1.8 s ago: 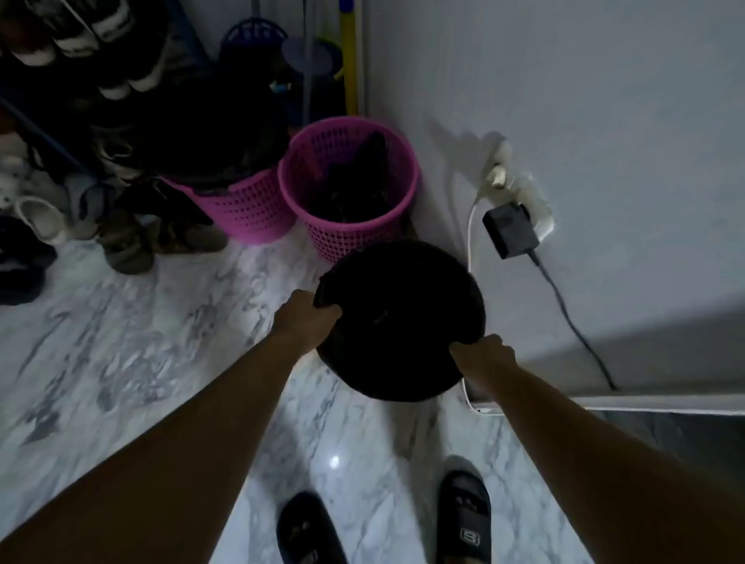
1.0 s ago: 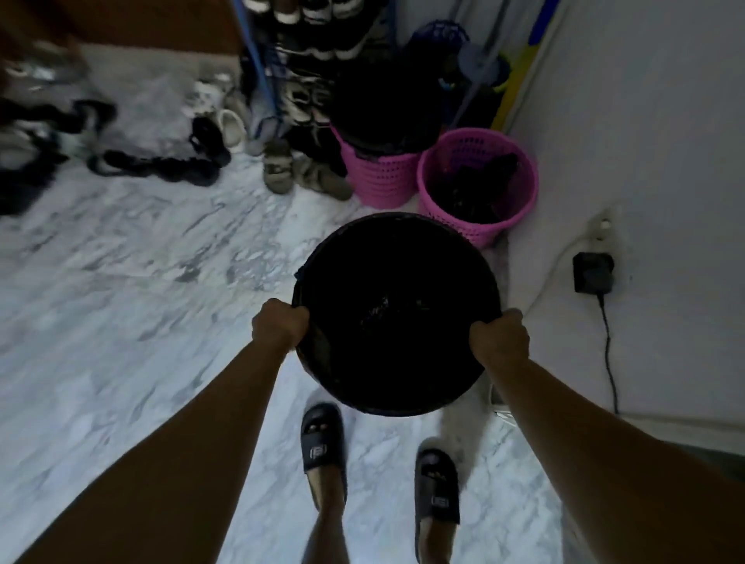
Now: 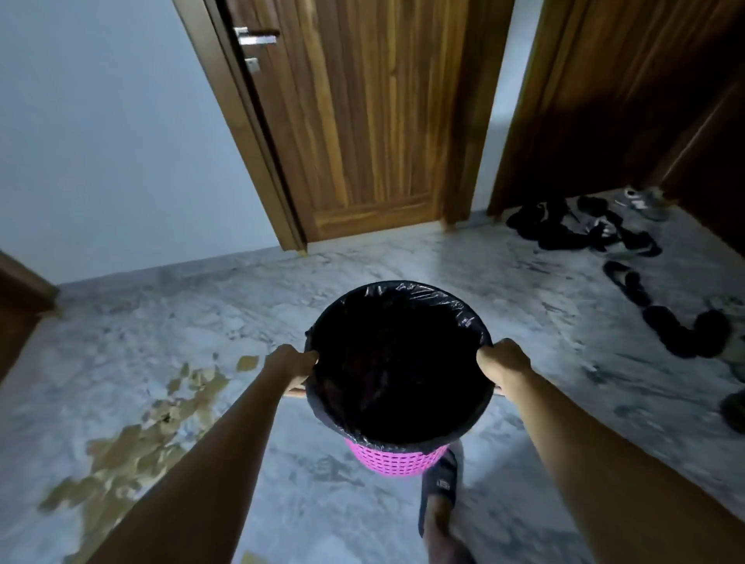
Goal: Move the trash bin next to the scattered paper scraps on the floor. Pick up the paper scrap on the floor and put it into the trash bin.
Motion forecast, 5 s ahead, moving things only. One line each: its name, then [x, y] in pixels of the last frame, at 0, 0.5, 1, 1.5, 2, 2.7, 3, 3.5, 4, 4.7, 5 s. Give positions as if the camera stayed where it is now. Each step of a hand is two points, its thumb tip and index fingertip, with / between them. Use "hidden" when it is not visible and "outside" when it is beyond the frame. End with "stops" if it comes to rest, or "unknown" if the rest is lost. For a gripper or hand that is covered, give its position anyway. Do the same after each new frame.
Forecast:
pink trash bin with black liner: [398, 372] [357, 322] [359, 331] [362, 335] [367, 313] [367, 313] [367, 313] hidden hidden hidden hidden
left hand: [317, 355]/[304, 372] [298, 289]/[293, 302] [312, 301]/[309, 313] [317, 299]/[304, 301] [216, 289]/[196, 294] outside outside outside outside outside outside
right hand: [480, 349]/[486, 359] [392, 274]/[403, 279] [377, 298]/[384, 304] [362, 296]/[371, 291] [255, 268]/[253, 250] outside/[71, 553] outside outside outside outside outside

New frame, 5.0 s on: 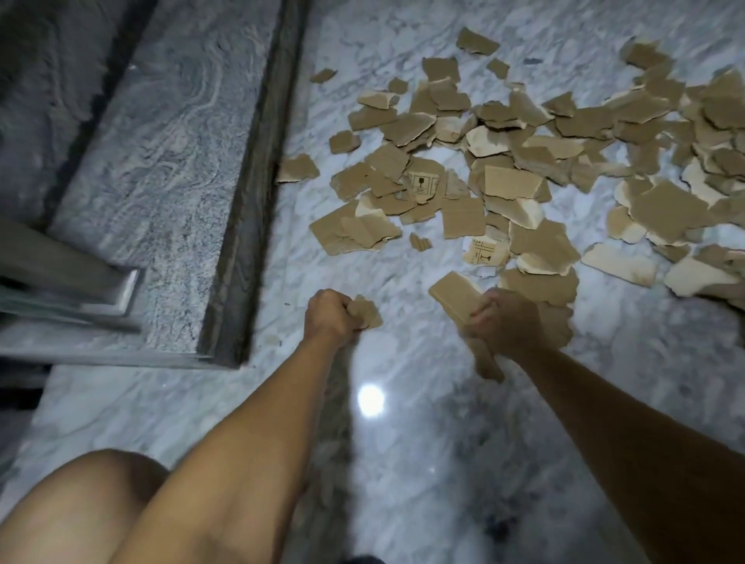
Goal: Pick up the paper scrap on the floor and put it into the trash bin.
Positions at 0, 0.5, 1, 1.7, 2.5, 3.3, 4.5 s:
bunch of small cardboard scraps: [363, 313] [290, 328] [349, 338] [496, 333] [508, 310] [574, 308] [571, 321]
stack of long cardboard scraps: [466, 312] [463, 304] [462, 335] [591, 371] [537, 345] [641, 399] [643, 309]
left hand: [355, 323]/[350, 328] [281, 332]/[271, 329] [322, 358]/[338, 356] [489, 350]/[483, 332] [498, 325]/[493, 319] [562, 304]/[556, 273] [554, 331]/[557, 302]
right hand: [466, 331]/[477, 320] [447, 318]/[482, 289] [438, 348]/[454, 323] [569, 387]/[592, 352] [544, 342]/[562, 320] [648, 395]/[683, 353] [643, 299]/[658, 283]

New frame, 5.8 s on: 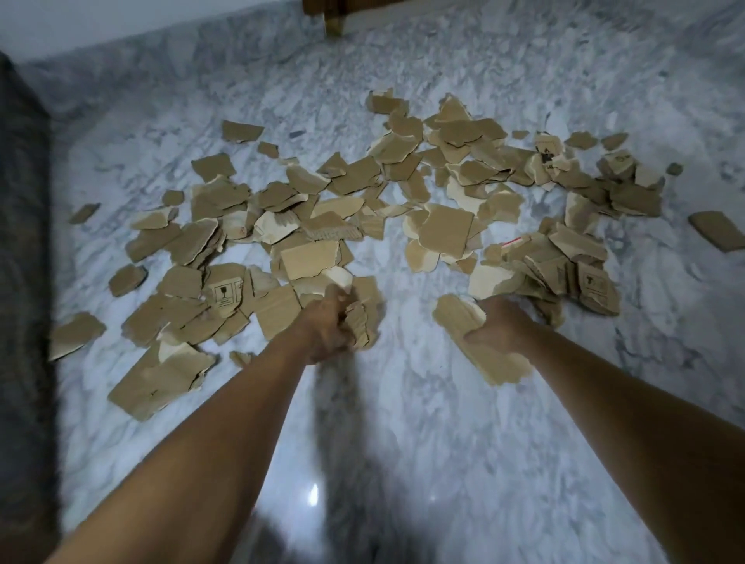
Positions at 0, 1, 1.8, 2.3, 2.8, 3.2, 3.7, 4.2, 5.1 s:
bunch of small cardboard scraps: [361, 320] [328, 334] [322, 354] [284, 354] [265, 360] [267, 360] [316, 310] [369, 284] [425, 290]
stack of long cardboard scraps: [478, 338] [408, 319] [372, 321] [394, 346] [371, 318] [354, 326] [439, 346] [479, 340] [531, 281]
left hand: [352, 340]/[349, 296] [321, 355]/[322, 320] [320, 374]/[305, 334] [286, 370]/[273, 333] [259, 373]/[249, 361] [255, 375]/[251, 355] [330, 320]/[321, 309] [376, 289]/[355, 274] [432, 318]/[411, 302]
right hand: [468, 340]/[468, 312] [384, 322]/[408, 303] [364, 321]/[367, 281] [401, 359]/[394, 330] [348, 323]/[370, 302] [336, 319]/[361, 302] [427, 355]/[422, 316] [475, 351]/[478, 314] [521, 282]/[534, 247]

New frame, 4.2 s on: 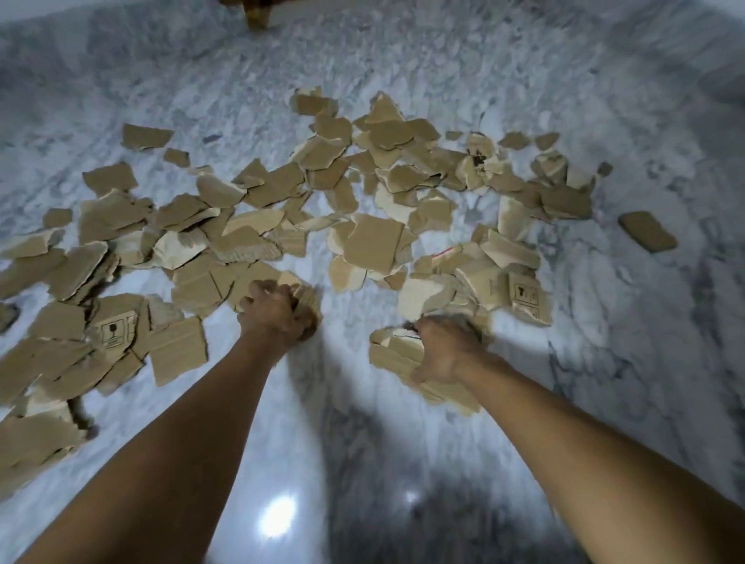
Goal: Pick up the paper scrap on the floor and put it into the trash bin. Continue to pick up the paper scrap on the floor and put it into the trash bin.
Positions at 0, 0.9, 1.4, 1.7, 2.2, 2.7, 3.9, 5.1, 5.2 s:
bunch of small cardboard scraps: [300, 307] [356, 316] [486, 268] [485, 269] [480, 280] [434, 265] outside hidden hidden
stack of long cardboard scraps: [417, 367] [469, 301] [532, 300] [551, 315] [527, 229] [484, 245] outside hidden hidden
left hand: [308, 313]/[286, 297] [364, 346]/[340, 330] [491, 296]/[475, 274] [494, 298]/[477, 263] [496, 290]/[480, 269] [460, 260]/[430, 264] outside [562, 158]/[553, 165] [511, 184]/[510, 187]
right hand: [412, 380]/[416, 338] [457, 304]/[473, 263] [514, 309]/[521, 263] [529, 319]/[544, 287] [515, 214]/[546, 199] [476, 251]/[484, 209] unknown

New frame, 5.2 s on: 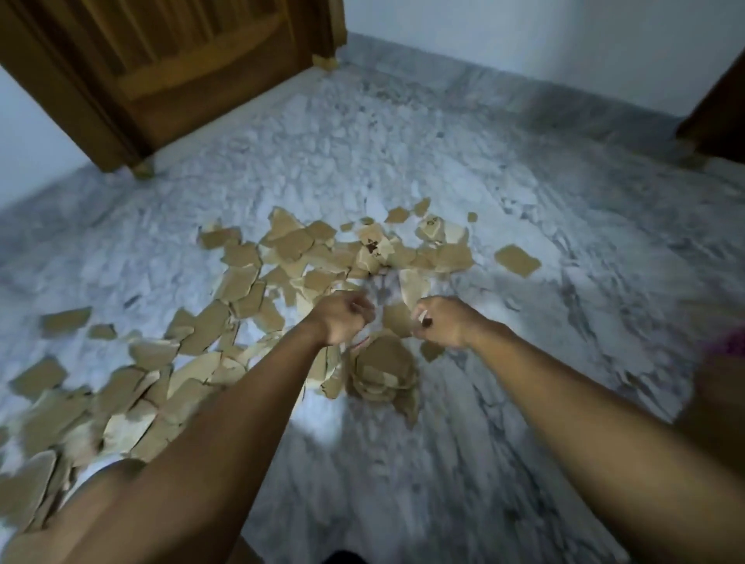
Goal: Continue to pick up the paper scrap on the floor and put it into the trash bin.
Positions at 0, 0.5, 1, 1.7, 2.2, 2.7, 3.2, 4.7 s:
bunch of torn cardboard scraps: [382, 365] [387, 376] [388, 372] [356, 342] [334, 348] [331, 378] [332, 365] [370, 347]
bunch of brown cardboard scraps: [432, 349] [429, 356] [427, 363] [382, 309] [385, 319] [370, 366] [402, 334] [415, 380]
left hand: [371, 314]/[374, 312] [387, 382]/[397, 341] [389, 375]/[381, 333] [350, 347]/[344, 334] [325, 340]/[320, 341] [321, 369]/[313, 368] [323, 355]/[324, 354] [356, 360]/[348, 352]
right hand: [413, 333]/[409, 330] [428, 358]/[412, 341] [423, 362]/[433, 356] [382, 330]/[393, 311] [392, 329]/[399, 321] [392, 366]/[387, 361] [406, 331]/[408, 321] [427, 393]/[414, 371]

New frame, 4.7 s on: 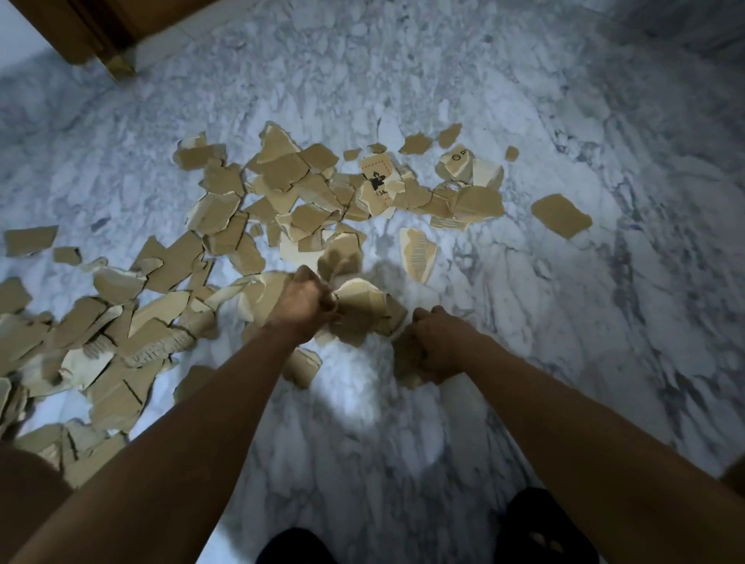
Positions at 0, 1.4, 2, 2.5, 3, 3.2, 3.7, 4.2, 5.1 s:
bunch of torn cardboard scraps: [359, 309] [325, 374] [388, 332] [398, 334] [393, 342] [392, 343] [480, 223] [486, 223] [430, 157]
bunch of brown cardboard scraps: [410, 355] [353, 269] [456, 306] [459, 267] [392, 254] [394, 257] [569, 210] [548, 225] [490, 150]
left hand: [341, 322]/[332, 311] [306, 369]/[311, 349] [373, 331]/[367, 314] [383, 342]/[375, 299] [383, 343]/[381, 319] [382, 344]/[383, 321] [466, 230]/[458, 215] [479, 217]/[475, 204] [417, 160]/[415, 149]
right hand: [422, 372]/[411, 342] [358, 288]/[363, 260] [481, 315]/[481, 313] [449, 288]/[462, 279] [392, 280]/[410, 243] [394, 284]/[409, 245] [561, 219]/[577, 218] [543, 237]/[560, 225] [498, 170]/[506, 155]

